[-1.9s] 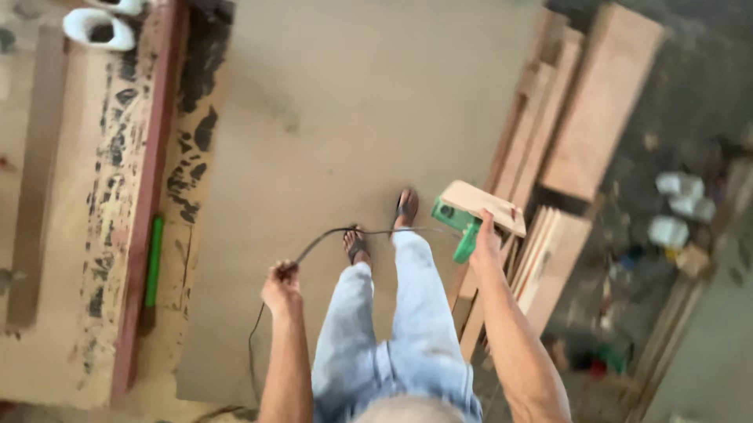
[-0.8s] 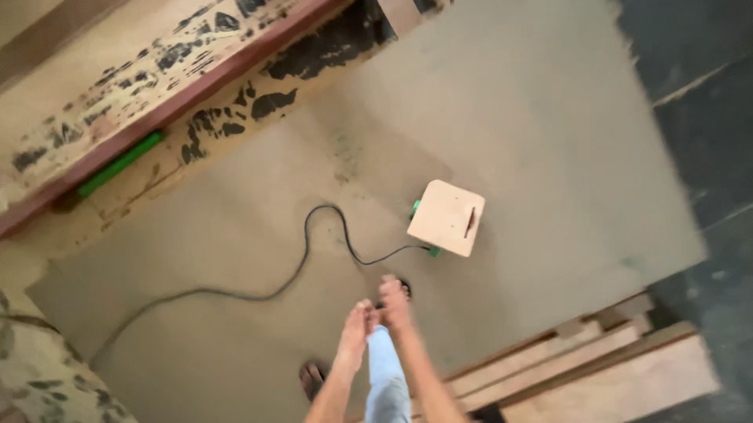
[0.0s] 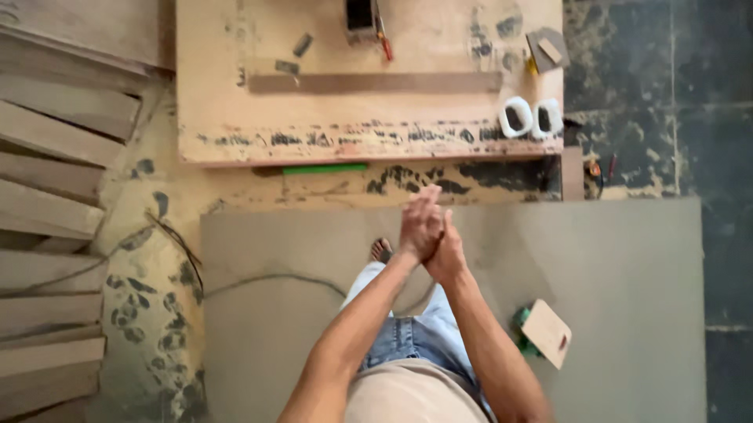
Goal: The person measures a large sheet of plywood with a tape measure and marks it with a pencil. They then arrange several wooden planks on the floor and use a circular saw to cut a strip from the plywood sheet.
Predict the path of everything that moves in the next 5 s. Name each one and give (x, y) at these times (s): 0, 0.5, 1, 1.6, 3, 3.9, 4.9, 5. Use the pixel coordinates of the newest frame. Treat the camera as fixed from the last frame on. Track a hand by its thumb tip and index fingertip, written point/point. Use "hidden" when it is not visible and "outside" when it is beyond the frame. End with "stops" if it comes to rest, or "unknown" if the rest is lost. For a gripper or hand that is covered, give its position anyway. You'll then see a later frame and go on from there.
long plywood straightedge plank: (374, 83) (374, 83) (374, 83) (373, 64) (230, 113) (252, 153) (502, 393) (531, 412)
left hand: (437, 215)/(436, 202) (354, 124)/(359, 128) (411, 101)/(411, 104) (400, 116)/(396, 120) (258, 149)/(285, 134) (282, 190)/(311, 183) (492, 348)/(493, 349) (513, 369)/(512, 369)
right hand: (449, 216)/(418, 213) (379, 94)/(383, 101) (410, 107)/(416, 78) (387, 75)/(394, 52) (219, 142)/(223, 107) (228, 192)/(240, 159) outside outside

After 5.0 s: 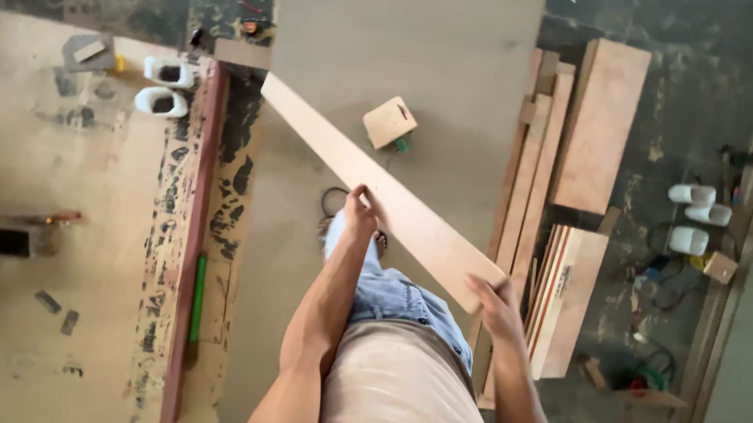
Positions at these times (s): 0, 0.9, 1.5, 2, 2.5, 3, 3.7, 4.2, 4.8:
long plywood straightedge plank: (379, 192) (408, 84) stops
left hand: (362, 186)/(365, 185) (456, 108)/(453, 114) (630, 120)/(615, 136) outside/(743, 292) (682, 258)/(687, 261) (724, 243)/(711, 246) (709, 258)/(696, 261) (643, 285)/(633, 283) (631, 261)/(619, 256)
right hand: (471, 281)/(467, 271) (593, 84)/(587, 85) (653, 152)/(648, 152) (693, 317)/(680, 290) (669, 279)/(670, 256) (712, 261)/(711, 244) (688, 269)/(684, 260) (652, 296)/(650, 289) (644, 272)/(637, 260)

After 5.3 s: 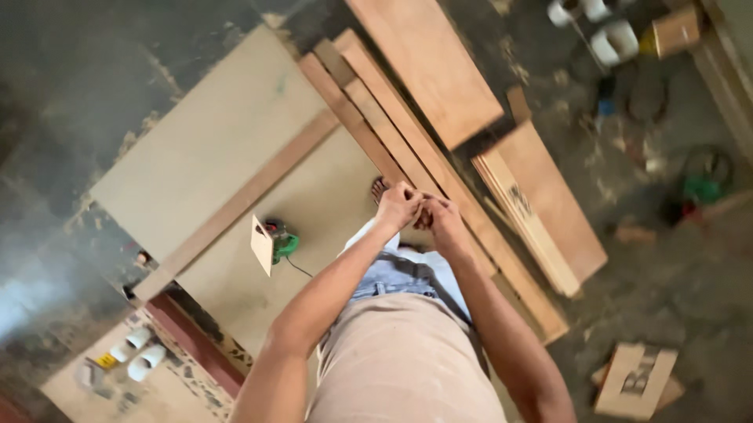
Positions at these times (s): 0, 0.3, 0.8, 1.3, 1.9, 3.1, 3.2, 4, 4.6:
left hand: (421, 194)/(411, 195) (366, 122)/(363, 130) outside outside (31, 55)/(29, 47) outside outside (152, 278)/(156, 276) (208, 289)/(219, 287)
right hand: (426, 203)/(413, 198) (374, 121)/(362, 125) outside outside outside outside outside (149, 297)/(153, 295) unknown

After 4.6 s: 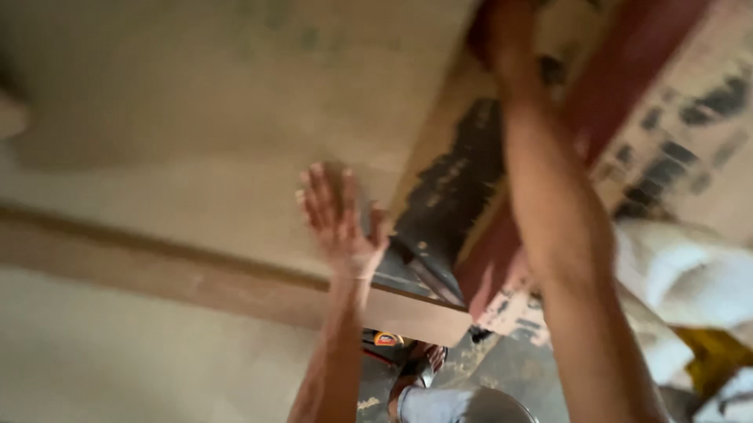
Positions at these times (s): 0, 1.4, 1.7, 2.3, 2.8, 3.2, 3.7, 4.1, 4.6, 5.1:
short thin wooden stick: hidden (374, 316) (375, 320) (368, 326) (355, 334) (350, 336) (339, 326) (334, 319) (330, 326) (324, 339)
left hand: (377, 199)/(346, 166) (361, 317)/(360, 302) (364, 311)/(362, 300) (354, 319)/(359, 312) (353, 329)/(355, 328) (346, 322)/(353, 330) (347, 307)/(352, 306) (349, 294)/(355, 290) (339, 308)/(343, 300) (330, 337)/(339, 332)

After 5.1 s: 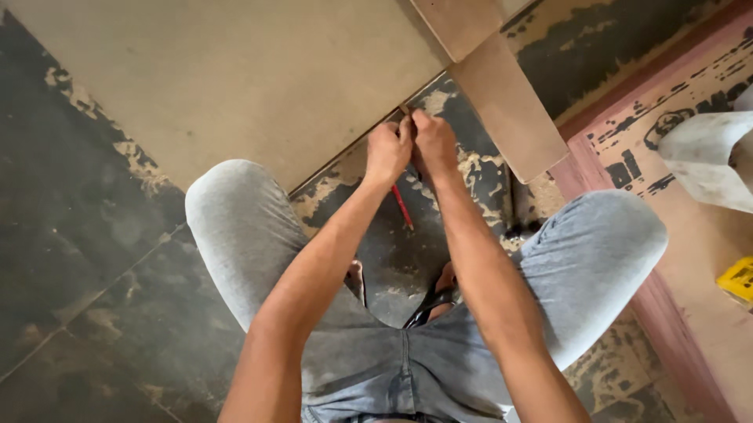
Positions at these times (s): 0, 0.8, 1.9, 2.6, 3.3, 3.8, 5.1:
short thin wooden stick: (406, 115) (404, 122) (407, 142) (407, 142) hidden hidden hidden
left hand: (409, 121)/(406, 139) (398, 126)/(395, 143) outside unknown

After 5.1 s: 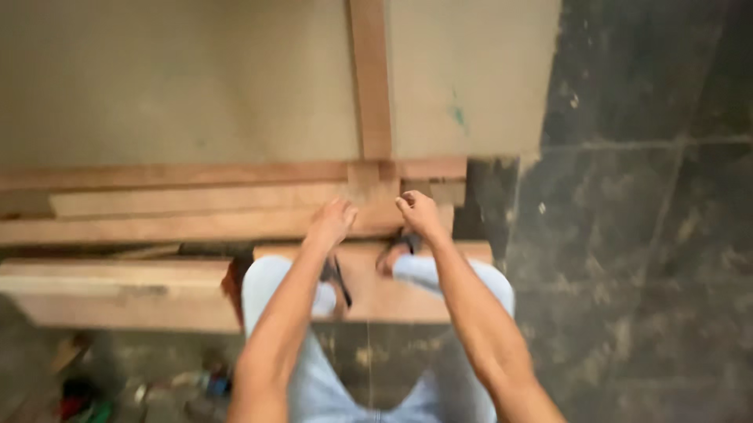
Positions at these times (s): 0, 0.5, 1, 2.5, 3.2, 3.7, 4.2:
long plywood straightedge plank: (371, 73) (367, 44) (359, 50) (355, 27) (358, 85) (360, 95) (360, 93)
left hand: (355, 207)/(350, 197) (371, 143)/(360, 118) (357, 157)/(351, 132) (353, 151)/(347, 128) (348, 139)/(342, 118) (355, 146)/(336, 118) (362, 155)/(356, 122)
right hand: (397, 194)/(404, 189) (383, 138)/(394, 127) (378, 154)/(384, 145) (375, 155)/(377, 147) (371, 154)/(369, 150) (382, 169)/(385, 165) (377, 152)/(380, 150)

